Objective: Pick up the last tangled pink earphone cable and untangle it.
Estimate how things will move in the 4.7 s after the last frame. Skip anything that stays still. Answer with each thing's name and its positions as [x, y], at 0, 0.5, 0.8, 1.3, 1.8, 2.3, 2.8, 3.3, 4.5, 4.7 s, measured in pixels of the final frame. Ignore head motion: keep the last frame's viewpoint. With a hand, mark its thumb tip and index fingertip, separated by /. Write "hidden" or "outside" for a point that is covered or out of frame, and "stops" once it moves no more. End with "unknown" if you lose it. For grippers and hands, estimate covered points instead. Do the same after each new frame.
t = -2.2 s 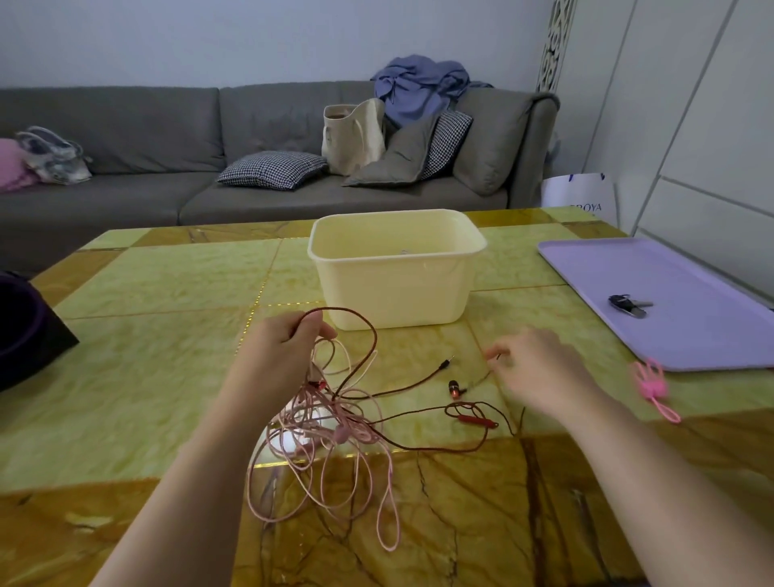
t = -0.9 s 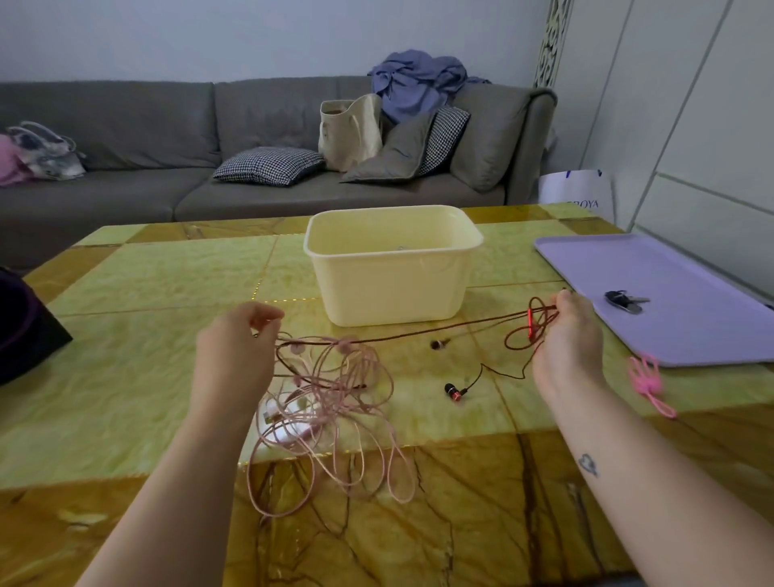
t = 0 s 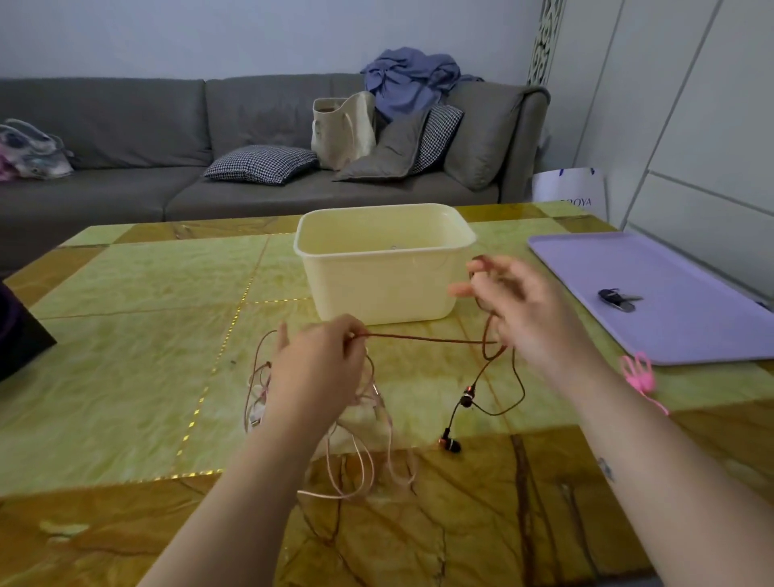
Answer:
red earphones with black earbuds: [491, 339] [513, 308] [518, 312] [457, 343] [484, 337] [490, 354] [423, 325] [441, 333] [428, 321] [436, 323]
tangled pink earphone cables: [345, 424] [335, 430] [329, 412] [318, 396] stops
left hand: [360, 326]/[369, 327] [335, 365]/[335, 368] [296, 384]/[311, 365] [375, 338]/[395, 333] [443, 331]/[464, 348] [484, 343]/[487, 352] [368, 294]/[381, 300] [428, 301]/[445, 298] [411, 284]/[426, 274] [418, 285]/[436, 277]
right hand: [472, 270]/[461, 266] [533, 244]/[501, 259] [536, 244]/[500, 255] [455, 279]/[419, 295] [505, 276]/[461, 293] [477, 302]/[441, 326] [490, 322]/[476, 345] [442, 347]/[436, 335] [445, 322]/[433, 326] [464, 322]/[465, 321]

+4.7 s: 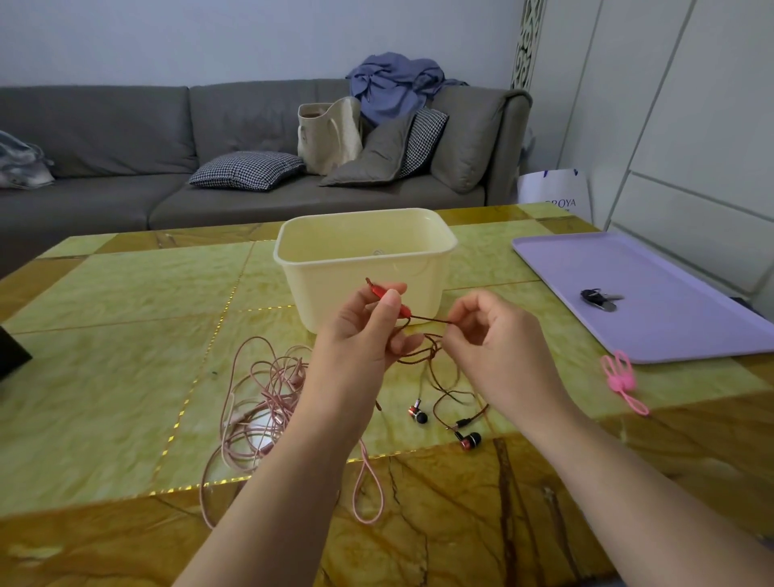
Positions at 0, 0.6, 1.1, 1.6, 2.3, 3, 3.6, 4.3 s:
red earphones with black earbuds: [414, 329] [337, 328] [386, 377] [380, 263] [378, 393] [416, 315] [409, 322] [335, 329]
left hand: [394, 292]/[412, 284] [279, 269]/[297, 260] [390, 311]/[428, 310] [271, 252]/[288, 236] [392, 334]/[425, 327] [343, 254]/[369, 288] [409, 308]/[420, 350] [317, 273]/[338, 264]
right hand: [443, 327]/[443, 326] [521, 336]/[498, 326] [417, 343]/[408, 275] [482, 315]/[468, 338] [427, 352]/[416, 282] [477, 346]/[492, 373] [409, 317]/[382, 331] [378, 365]/[380, 402]

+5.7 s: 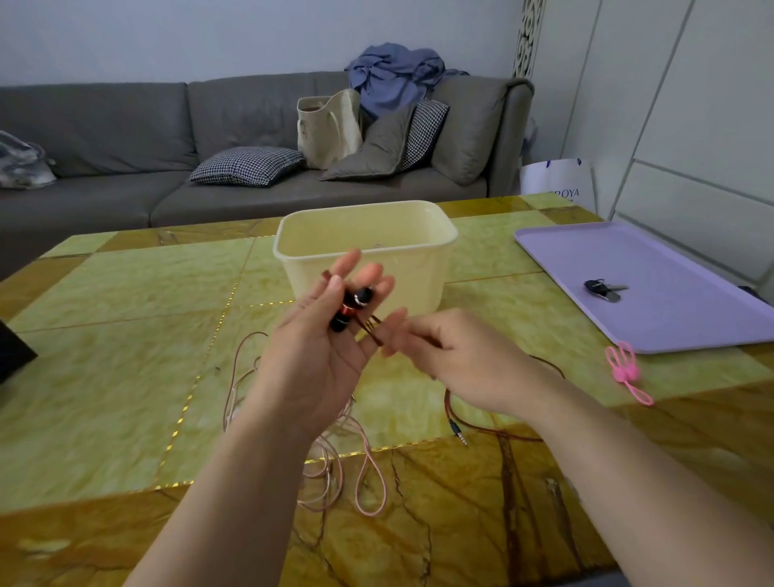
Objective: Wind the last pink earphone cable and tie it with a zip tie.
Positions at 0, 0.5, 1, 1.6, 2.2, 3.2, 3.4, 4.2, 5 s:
red earphones with black earbuds: [357, 315] [402, 358] [414, 369] [427, 360] [377, 315] [348, 320] [378, 352] [390, 359] [392, 359]
left hand: [348, 274]/[371, 247] [392, 303]/[426, 301] [413, 319]/[447, 346] [429, 373]/[464, 332] [363, 275]/[402, 259] [326, 288]/[359, 274] [373, 305]/[408, 330] [385, 312]/[412, 346] [393, 306]/[418, 350]
right hand: [388, 331]/[388, 363] [415, 378]/[421, 394] [408, 311]/[413, 335] [413, 285]/[419, 311] [394, 327]/[396, 354] [375, 354]/[375, 382] [384, 317]/[390, 347] [384, 298]/[392, 321] [385, 327]/[403, 357]

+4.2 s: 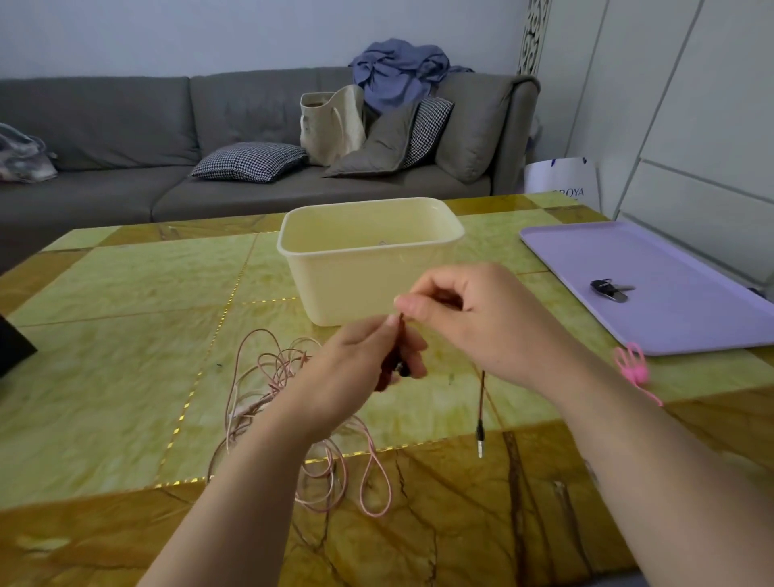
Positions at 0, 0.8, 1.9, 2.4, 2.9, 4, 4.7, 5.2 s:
red earphones with black earbuds: [397, 358] [400, 358] [404, 372] [419, 374] [424, 412] [483, 397] [502, 382] [500, 383]
pink magnetic cable tie: [639, 380] [639, 380] [639, 380] [639, 380] [639, 380] [639, 380] [639, 380] [620, 374]
bunch of pink magnetic cable ties: [631, 364] [631, 364] [631, 364] [631, 364] [631, 364] [631, 364] [631, 364] [603, 372]
left hand: [391, 310]/[419, 345] [401, 304]/[426, 349] [409, 307]/[409, 346] [411, 358]/[412, 369] [450, 431]/[453, 386] [474, 406]/[450, 415] [496, 387]/[478, 406] [500, 386]/[499, 423]
right hand: [393, 296]/[400, 320] [393, 325]/[411, 356] [411, 329]/[399, 343] [426, 355]/[457, 386] [413, 377]/[452, 400] [485, 383]/[514, 407] [522, 353]/[519, 382] [597, 374]/[586, 359]

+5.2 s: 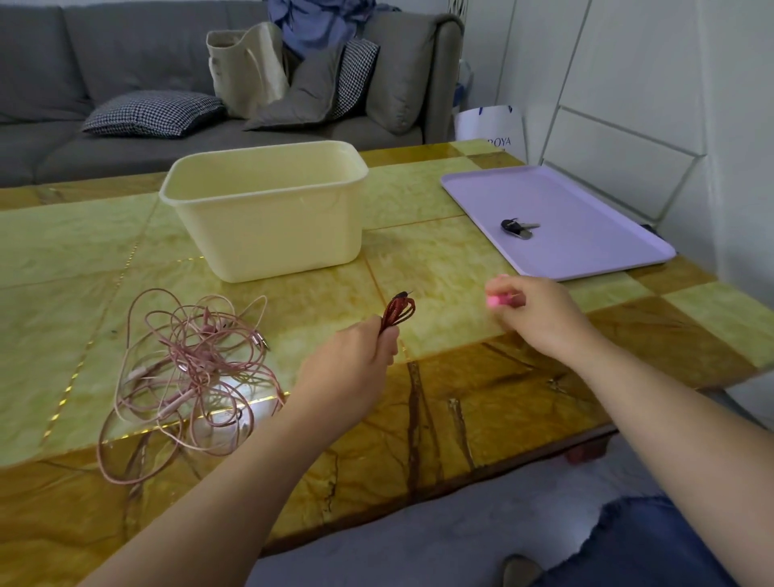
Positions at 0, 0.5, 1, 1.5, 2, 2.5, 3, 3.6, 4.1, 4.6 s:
red earphones with black earbuds: [394, 315] [369, 331] [382, 331] [384, 331] [375, 326] [374, 329] [354, 326] [368, 320] [353, 318] [350, 285]
pink magnetic cable tie: [510, 299] [405, 333] [406, 329] [410, 330] [410, 324] [407, 333] [422, 308] [437, 286] [505, 265] [394, 309]
bunch of pink magnetic cable ties: [496, 299] [394, 322] [397, 320] [399, 320] [391, 316] [388, 319] [372, 311] [410, 294] [484, 294] [474, 291]
left hand: [394, 318]/[394, 352] [378, 309]/[399, 334] [386, 314]/[412, 334] [388, 312]/[417, 336] [381, 306]/[406, 331] [383, 310]/[405, 337] [359, 307]/[376, 316] [373, 302]/[396, 323] [358, 299]/[372, 314] [358, 286]/[379, 317]
right hand: [494, 303]/[486, 290] [395, 323]/[384, 315] [392, 336]/[396, 327] [400, 338]/[409, 330] [393, 337]/[406, 322] [393, 348]/[404, 334] [414, 299]/[422, 293] [408, 296]/[408, 306] [483, 267]/[495, 229] [385, 309]/[381, 299]

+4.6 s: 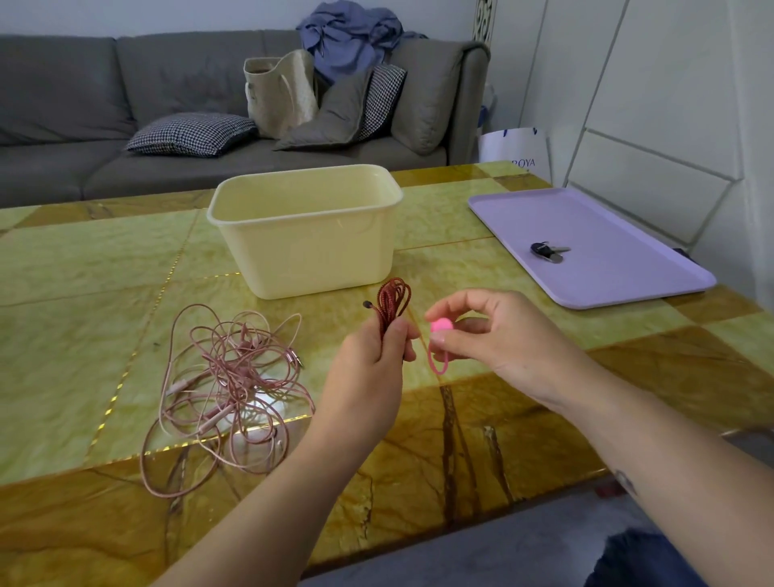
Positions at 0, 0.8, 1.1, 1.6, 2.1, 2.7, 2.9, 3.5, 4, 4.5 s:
red earphones with black earbuds: [391, 309] [362, 303] [326, 298] [357, 322] [352, 368] [350, 309] [392, 338] [419, 397] [370, 360] [352, 329]
pink magnetic cable tie: [440, 336] [388, 316] [379, 321] [382, 278] [366, 287] [347, 300] [390, 324] [415, 370] [381, 322] [350, 319]
left hand: [399, 310]/[418, 341] [369, 304]/[386, 336] [336, 295]/[358, 314] [359, 325]/[377, 346] [358, 337]/[379, 360] [354, 281]/[374, 313] [391, 306]/[410, 359] [419, 378]/[415, 399] [372, 331]/[381, 339] [348, 305]/[370, 311]
right hand: [425, 334]/[420, 324] [379, 309]/[371, 290] [415, 277]/[402, 265] [388, 273]/[379, 281] [354, 330]/[343, 331] [378, 333]/[371, 322] [400, 357]/[388, 348] [404, 369]/[397, 349] [374, 320]/[377, 317] [355, 329]/[352, 325]

